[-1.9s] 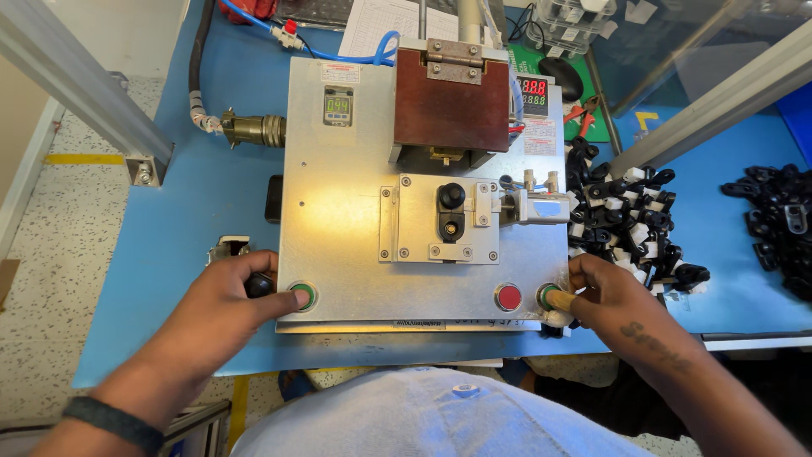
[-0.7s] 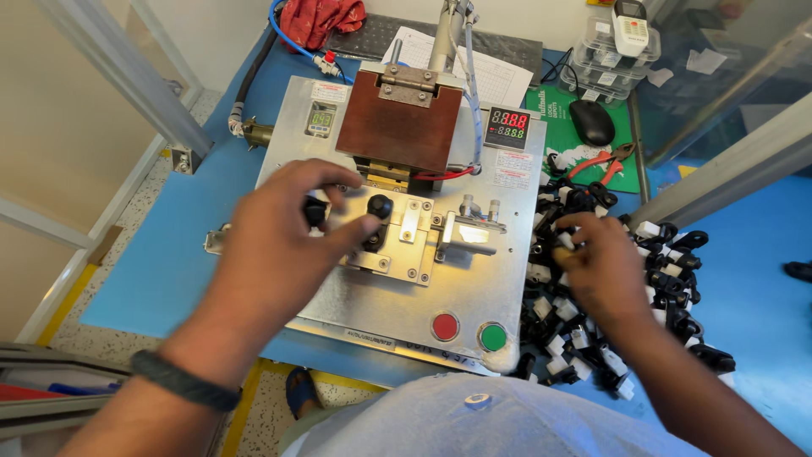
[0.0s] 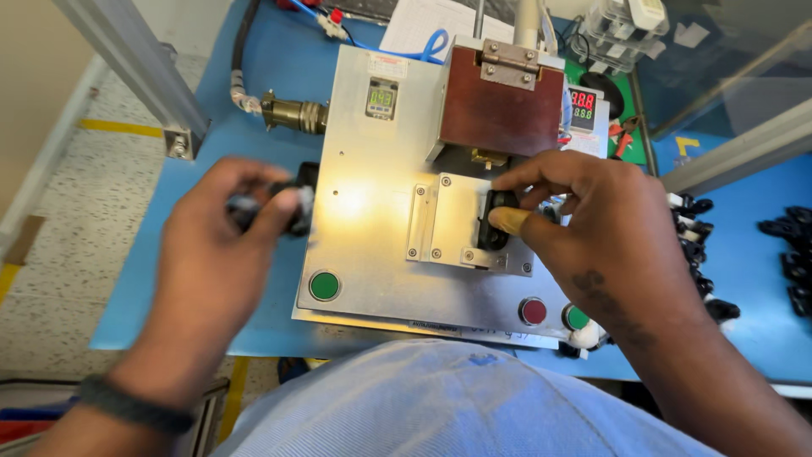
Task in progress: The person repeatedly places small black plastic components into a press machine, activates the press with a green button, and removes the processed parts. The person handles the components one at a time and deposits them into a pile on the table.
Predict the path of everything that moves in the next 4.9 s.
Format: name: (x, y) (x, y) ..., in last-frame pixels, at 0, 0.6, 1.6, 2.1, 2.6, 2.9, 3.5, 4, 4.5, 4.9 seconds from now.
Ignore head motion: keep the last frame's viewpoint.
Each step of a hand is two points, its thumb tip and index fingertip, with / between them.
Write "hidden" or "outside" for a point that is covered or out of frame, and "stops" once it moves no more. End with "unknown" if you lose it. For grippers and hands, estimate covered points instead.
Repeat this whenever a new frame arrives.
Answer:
black plastic component: (244, 211) (274, 267) (245, 276) (183, 272) (236, 261) (258, 265) (274, 268) (283, 266) (270, 258) (440, 209)
black plastic component: (292, 207) (294, 261) (275, 269) (220, 256) (273, 250) (290, 261) (292, 267) (299, 265) (286, 253) (459, 204)
left hand: (302, 198)/(292, 185) (330, 290)/(319, 266) (291, 262)/(297, 254) (242, 258)/(246, 257) (298, 258)/(295, 261) (322, 269)/(312, 269) (340, 283)/(321, 269) (347, 283)/(322, 273) (336, 260)/(317, 255) (503, 220)/(478, 191)
right hand: (498, 223)/(498, 194) (525, 253)/(549, 197) (556, 235)/(565, 190) (498, 202)/(500, 186) (498, 205)/(499, 186) (499, 202)/(504, 186) (577, 317)/(588, 306) (578, 318)/(579, 310) (615, 265)/(616, 259) (618, 244)/(625, 234)

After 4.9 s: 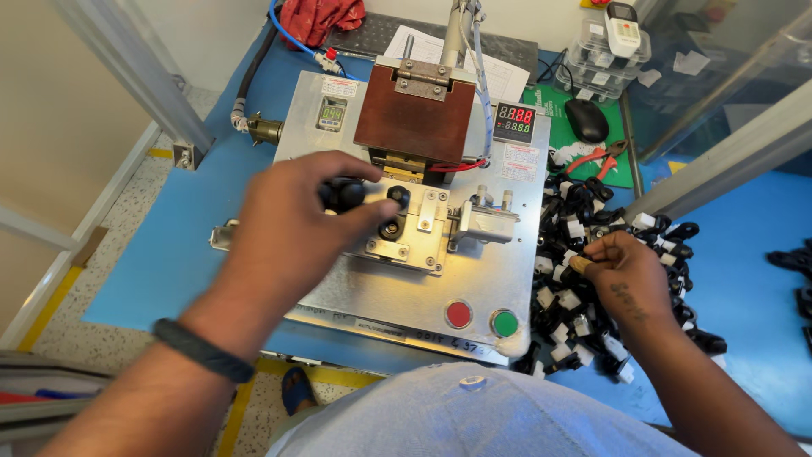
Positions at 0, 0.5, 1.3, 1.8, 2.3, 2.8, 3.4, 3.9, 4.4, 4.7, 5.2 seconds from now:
black plastic component: (395, 212) (289, 177) (233, 262) (233, 267) (212, 270) (206, 270) (225, 255) (233, 254) stops
black plastic component: (574, 261) (399, 223) (392, 217) (392, 217) (392, 217) (396, 219) (403, 218) (402, 214) (393, 216) stops
left hand: (388, 208)/(370, 182) (297, 169)/(289, 162) (259, 276)/(250, 267) (262, 287)/(249, 276) (226, 265)/(230, 254) (203, 263)/(220, 252) (230, 250)/(244, 251) (252, 268)/(247, 261) (266, 271)/(259, 266) (265, 274)/(257, 268) (263, 274)/(254, 271)
right hand: (578, 261)/(587, 251) (393, 210)/(399, 189) (463, 256)/(500, 216) (498, 326)/(504, 316) (411, 234)/(413, 184) (390, 201)/(395, 187) (399, 204)/(403, 192) (399, 200)/(408, 187) (503, 326)/(517, 322) (502, 327)/(510, 318) (509, 331)/(511, 322)

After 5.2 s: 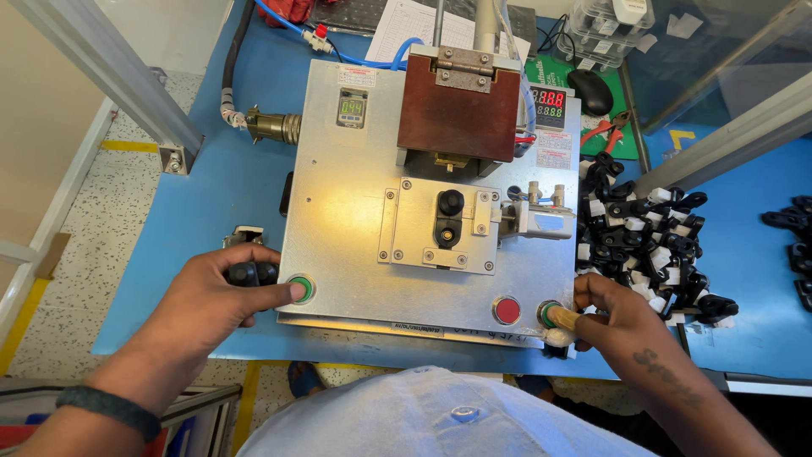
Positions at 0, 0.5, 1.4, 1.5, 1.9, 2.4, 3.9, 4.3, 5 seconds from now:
black plastic component: (448, 218) (448, 218) (448, 218) (448, 218) (446, 198) (335, 154) hidden hidden hidden
black plastic component: hidden hidden (597, 258) (599, 254) (621, 199) (456, 224) (449, 218) stops
left hand: (307, 287)/(292, 283) (307, 284)/(294, 275) (346, 247)/(322, 237) (391, 237)/(365, 214) (459, 212)/(453, 184) (327, 148)/(315, 129) (310, 287)/(269, 273) (306, 289)/(269, 264) (304, 290)/(268, 272)
right hand: (559, 319)/(556, 309) (555, 310)/(555, 307) (587, 271)/(599, 244) (590, 266)/(606, 240) (648, 209)/(641, 178) (453, 203)/(461, 186) (466, 277)/(461, 231) (451, 267)/(451, 225) (542, 305)/(562, 268)

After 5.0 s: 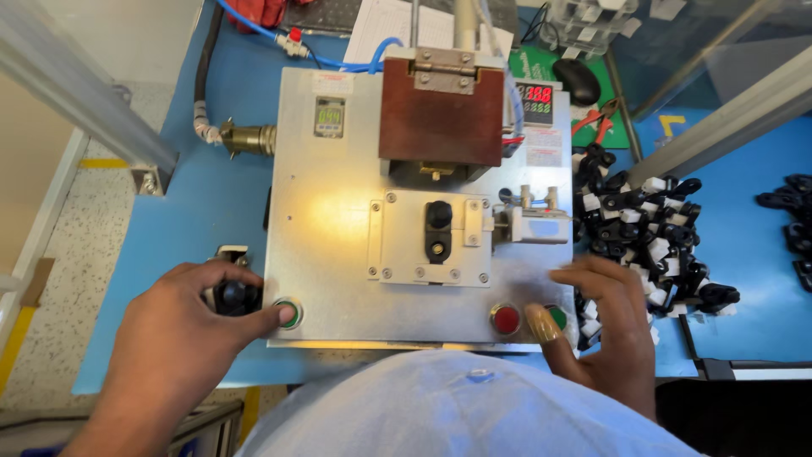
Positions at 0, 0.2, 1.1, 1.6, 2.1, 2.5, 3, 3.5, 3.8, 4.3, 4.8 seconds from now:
black plastic component: (438, 231) (438, 231) (448, 227) (491, 234) (517, 220) (450, 240) (440, 243) (440, 243) (440, 243) (438, 240) (226, 259)
black plastic component: hidden hidden hidden hidden hidden hidden hidden hidden (590, 278) (586, 217) (460, 236)
left hand: (289, 318)/(249, 301) (296, 319)/(248, 298) (41, 371)/(14, 365) unknown
right hand: (535, 314)/(553, 276) (548, 326)/(554, 316) (471, 255)/(458, 204) (490, 221)/(479, 198) (512, 208)/(514, 192) (459, 243)/(468, 217) (549, 333)/(554, 322) (554, 319)/(555, 319) (594, 295)/(597, 271) (608, 241)/(599, 215) (424, 225)/(434, 209)

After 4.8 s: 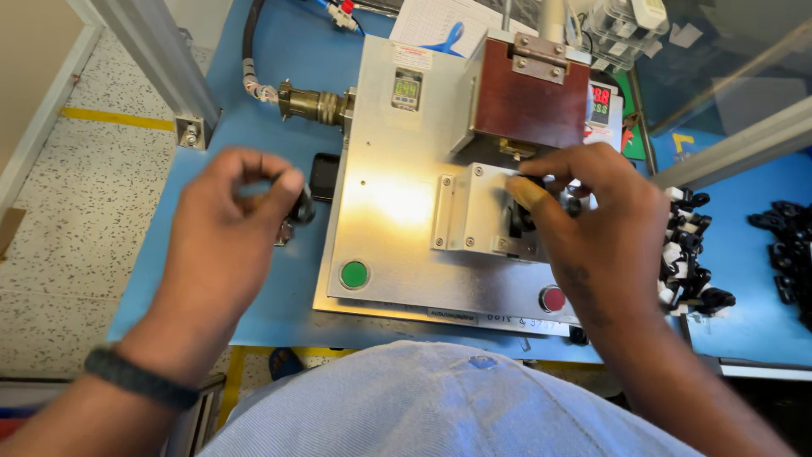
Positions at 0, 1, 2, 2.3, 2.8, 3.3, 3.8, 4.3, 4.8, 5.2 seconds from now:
black plastic component: (298, 206) (302, 267) (306, 268) (311, 266) (306, 261) (311, 262) (309, 260) (310, 262) (302, 259) (301, 267)
black plastic component: (520, 209) (488, 207) (510, 208) (515, 208) stops
left hand: (304, 183)/(293, 179) (357, 271)/(348, 266) (363, 291)/(343, 250) (366, 296)/(343, 251) (358, 276)/(348, 256) (361, 271)/(347, 263) (363, 269)/(345, 264) (360, 269)/(347, 268) (349, 264)/(335, 254) (351, 272)/(331, 258)
right hand: (517, 187)/(532, 171) (580, 304)/(576, 291) (518, 192)/(514, 172) (517, 190)/(518, 174) (526, 188)/(527, 174) (592, 308)/(591, 300) (585, 303)/(581, 295) (588, 299)/(581, 289) (580, 300)/(566, 283) (595, 301)/(569, 265)

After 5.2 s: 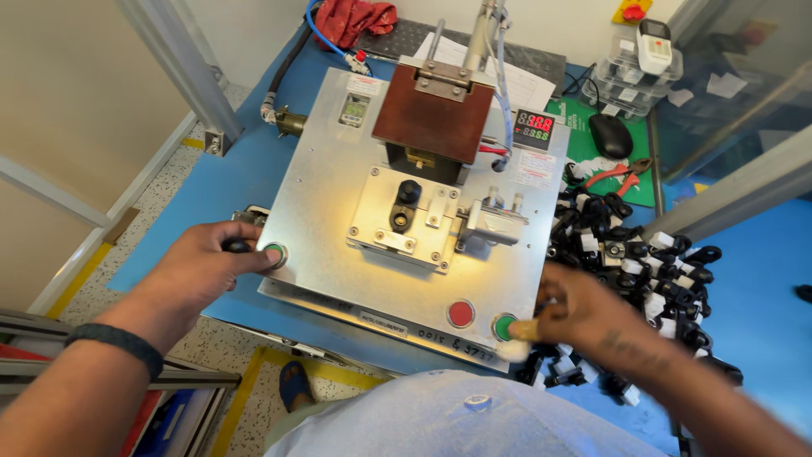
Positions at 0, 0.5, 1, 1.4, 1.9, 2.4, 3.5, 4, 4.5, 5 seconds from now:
black plastic component: (239, 246) (284, 189) (250, 156) (220, 127) (221, 235) (235, 235) (165, 229) (198, 227) (217, 225) (231, 235)
black plastic component: (405, 206) (405, 206) (402, 193) (265, 143) (247, 235) (255, 233) (207, 224) (240, 232) (246, 233) (254, 240)
black plastic component: hidden (597, 203) (552, 202) (446, 213) (442, 212) (427, 212) (436, 213) (442, 217) (429, 212) (436, 225)
left hand: (277, 256)/(272, 245) (319, 203)/(315, 195) (405, 195)/(395, 167) (266, 120)/(261, 120) (265, 249)/(266, 237) (282, 252)/(277, 246) (209, 219)/(221, 216) (242, 230)/(253, 233) (262, 245)/(261, 243) (277, 255)/(271, 248)
right hand: (512, 324)/(505, 288) (589, 202)/(608, 187) (524, 191)/(522, 164) (385, 184)/(396, 166) (385, 189)/(390, 160) (511, 331)/(520, 318) (395, 185)/(398, 172) (398, 185)/(402, 175) (406, 190)/(413, 174) (504, 326)/(514, 324)

